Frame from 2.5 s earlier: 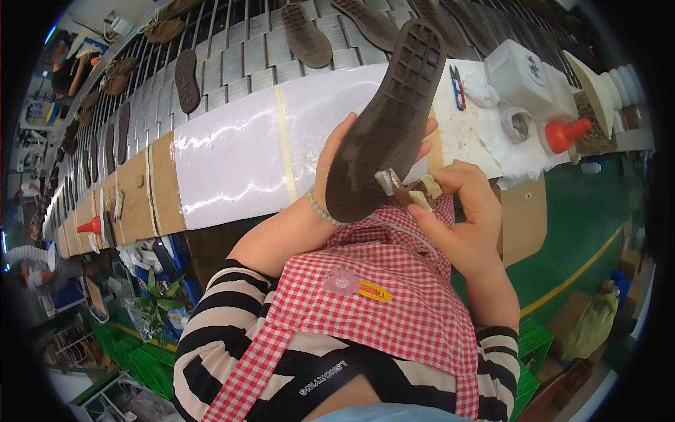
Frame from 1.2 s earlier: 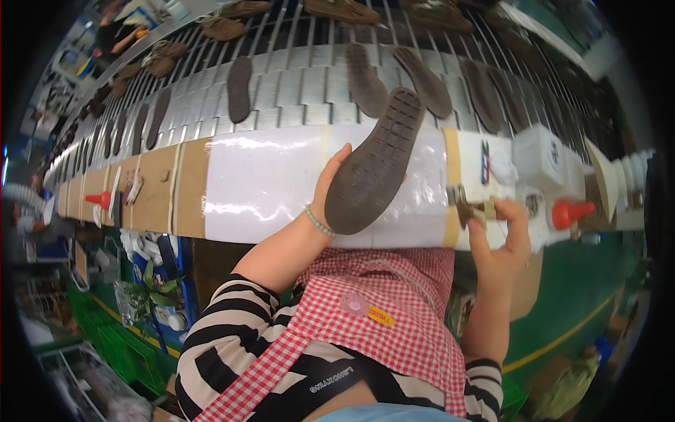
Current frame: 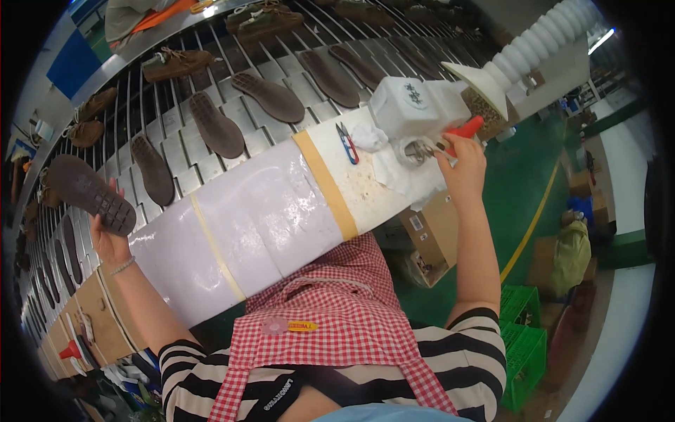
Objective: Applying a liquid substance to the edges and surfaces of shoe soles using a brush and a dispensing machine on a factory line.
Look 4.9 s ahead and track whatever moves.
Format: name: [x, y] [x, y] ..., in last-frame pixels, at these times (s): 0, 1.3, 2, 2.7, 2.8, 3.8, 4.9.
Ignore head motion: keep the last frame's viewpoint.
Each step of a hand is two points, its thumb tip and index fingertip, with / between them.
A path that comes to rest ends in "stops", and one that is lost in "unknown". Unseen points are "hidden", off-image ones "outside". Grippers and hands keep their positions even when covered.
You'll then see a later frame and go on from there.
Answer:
small metal-clip brush with taped handle: [432, 150] [306, 191] [284, 246] [278, 280] [279, 281] [301, 255] [325, 205]
brown rubber shoe sole: [91, 194] [281, 226] [282, 218] [283, 215] [284, 216] [276, 208] [285, 222]
left hand: [98, 209]/[93, 183] [268, 230]/[291, 217] [265, 220]/[291, 213] [265, 210]/[292, 207] [267, 210]/[294, 207] [254, 203]/[288, 187] [265, 221]/[301, 211]
right hand: [441, 154]/[448, 137] [338, 200]/[320, 176] [311, 249]/[289, 232] [303, 282]/[286, 276] [304, 284]/[287, 279] [316, 271]/[315, 241] [342, 212]/[344, 186]

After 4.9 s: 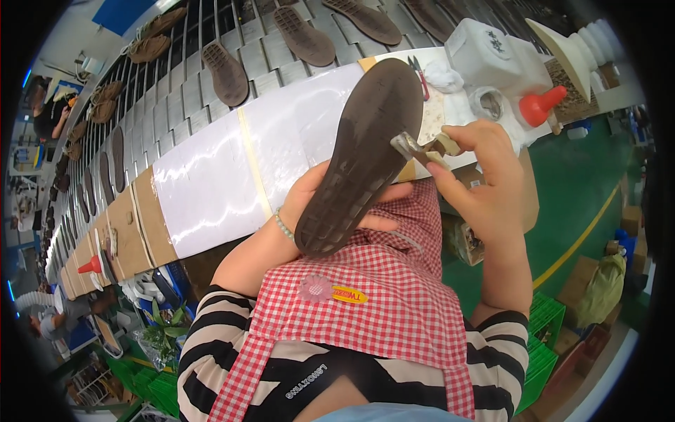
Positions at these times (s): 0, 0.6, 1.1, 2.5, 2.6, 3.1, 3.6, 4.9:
small metal-clip brush with taped handle: [422, 150] [513, 108] [503, 104] [340, 215] [342, 197] [344, 222] [364, 221] [381, 178]
brown rubber shoe sole: [361, 158] [289, 127] [308, 153] [348, 147] [349, 149] [354, 157] [357, 162] [354, 136]
left hand: [339, 153]/[386, 150] [241, 102]/[276, 73] [271, 137]/[319, 127] [331, 126]/[369, 121] [332, 127]/[368, 122] [346, 134]/[377, 126] [354, 138]/[385, 126] [375, 163]/[383, 121]
right hand: [439, 165]/[453, 133] [517, 113]/[527, 98] [507, 112]/[516, 96] [375, 221]/[351, 201] [374, 212]/[352, 189] [377, 231]/[356, 220] [393, 231]/[373, 218] [400, 191]/[412, 157]

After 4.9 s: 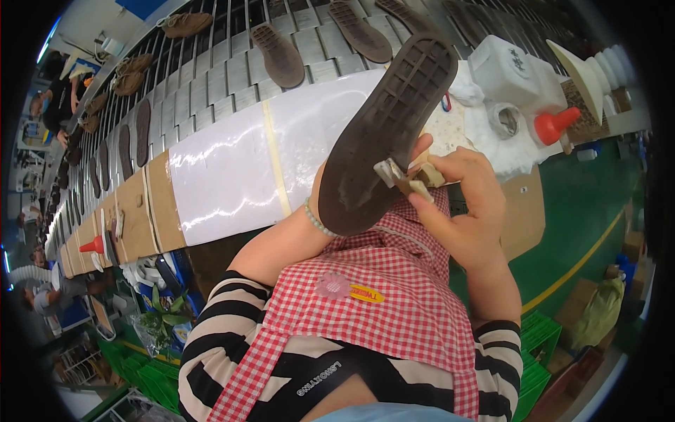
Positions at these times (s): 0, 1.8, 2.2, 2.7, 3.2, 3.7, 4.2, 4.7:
small metal-clip brush with taped handle: [406, 179] [389, 178] [373, 164] [413, 164] [555, 162] [531, 142] [547, 158] [466, 198]
brown rubber shoe sole: [386, 135] [232, 75] stops
brown rubber shoe sole: [142, 132] [142, 132] [146, 128] [144, 74] [318, 106] [354, 153] [398, 182] [432, 214]
left hand: [401, 164]/[410, 125] [181, 101]/[182, 95] [157, 138]/[146, 137] [132, 103]/[148, 86] [251, 119]/[318, 80] [298, 149]/[351, 122] [348, 158]/[395, 152] [383, 191]/[427, 187]
right hand: [423, 193]/[438, 161] [393, 195]/[398, 160] [382, 179]/[390, 144] [418, 182]/[431, 147] [549, 172]/[564, 156] [534, 148]/[541, 131] [551, 164]/[559, 151] [493, 215]/[501, 186]

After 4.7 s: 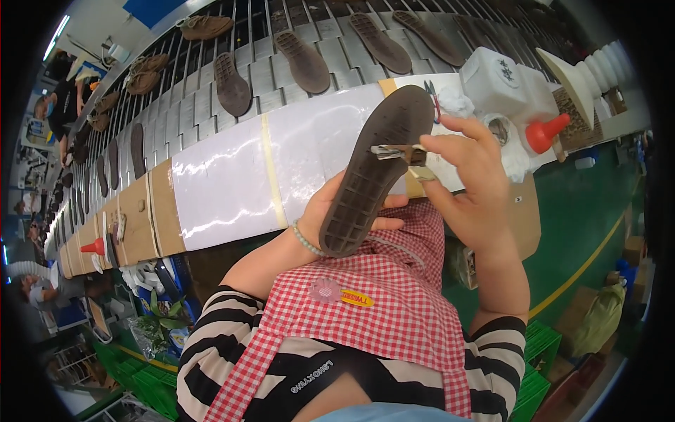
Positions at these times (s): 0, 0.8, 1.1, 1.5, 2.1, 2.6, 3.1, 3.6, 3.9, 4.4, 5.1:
small metal-clip brush with taped handle: [404, 156] [356, 221] [355, 234] [385, 222] [389, 212] [407, 189] [432, 166] [517, 124] [510, 130] [518, 142] [355, 189]
brown rubber shoe sole: [376, 171] [371, 161] [374, 164] [382, 168] [373, 156] [383, 157] [387, 163] [333, 114] [308, 131] [319, 170] [365, 155]
left hand: [348, 166]/[385, 162] [356, 157]/[387, 153] [358, 157]/[389, 155] [364, 157]/[402, 155] [353, 145]/[393, 136] [358, 153]/[400, 147] [360, 158]/[401, 154] [307, 116]/[335, 97] [270, 117]/[293, 98] [290, 148]/[342, 148] [346, 143]/[382, 124]
right hand: [436, 175]/[429, 140] [386, 229]/[368, 207] [383, 241]/[365, 228] [412, 242]/[394, 228] [401, 233]/[412, 202] [416, 208]/[432, 179] [443, 181]/[463, 154] [518, 136]/[531, 117] [511, 135]/[519, 118] [525, 145]/[533, 134] [382, 204]/[374, 175]

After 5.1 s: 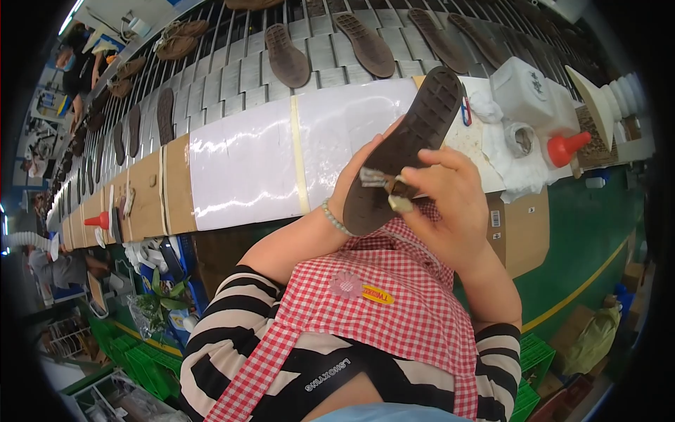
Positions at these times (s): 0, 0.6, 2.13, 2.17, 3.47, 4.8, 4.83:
small metal-clip brush with taped handle: [388, 184] [378, 209] [419, 202] [416, 200] [447, 166] [393, 150] [403, 162]
brown rubber shoe sole: [404, 151] [400, 158] [389, 149] [388, 146] [401, 152] [264, 95] [263, 100]
left hand: [379, 135]/[416, 122] [388, 139]/[423, 131] [378, 130]/[421, 130] [375, 125]/[420, 125] [424, 174]/[428, 142] [247, 84]/[273, 72] [241, 85]/[265, 73]
right hand: [411, 201]/[410, 172] [405, 226]/[391, 204] [428, 224]/[436, 192] [427, 219]/[445, 181] [452, 187]/[474, 157] [411, 167]/[419, 130] [415, 174]/[423, 137]

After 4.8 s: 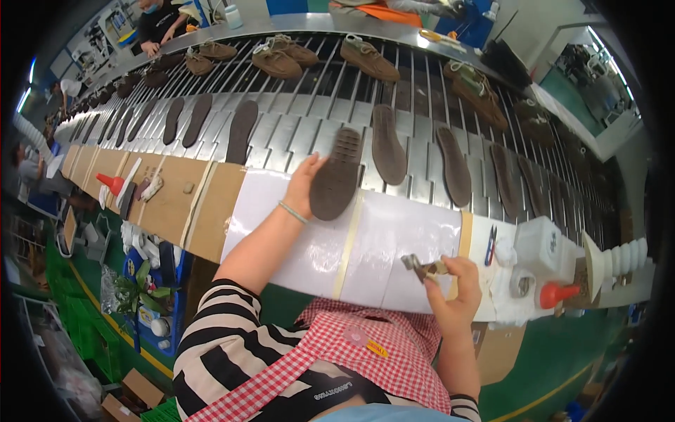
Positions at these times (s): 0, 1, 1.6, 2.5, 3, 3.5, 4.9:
small metal-clip brush with taped handle: [424, 268] [519, 299] [528, 288] [477, 292] [444, 303] [402, 325] [421, 330]
brown rubber shoe sole: [336, 174] [332, 139] stops
brown rubber shoe sole: [242, 132] [251, 89] [389, 220] [418, 277] [419, 284] [423, 275] [423, 270]
left hand: [316, 147]/[340, 149] [242, 103]/[268, 92] [372, 206]/[409, 203] [413, 275]/[438, 283] [412, 284]/[436, 297] [420, 272]/[444, 280] [422, 260]/[455, 267]
right hand: [428, 279]/[445, 255] [515, 304]/[532, 295] [527, 292]/[538, 284] [485, 310]/[505, 292] [454, 318]/[462, 302] [416, 338]/[420, 322] [416, 348]/[442, 330]

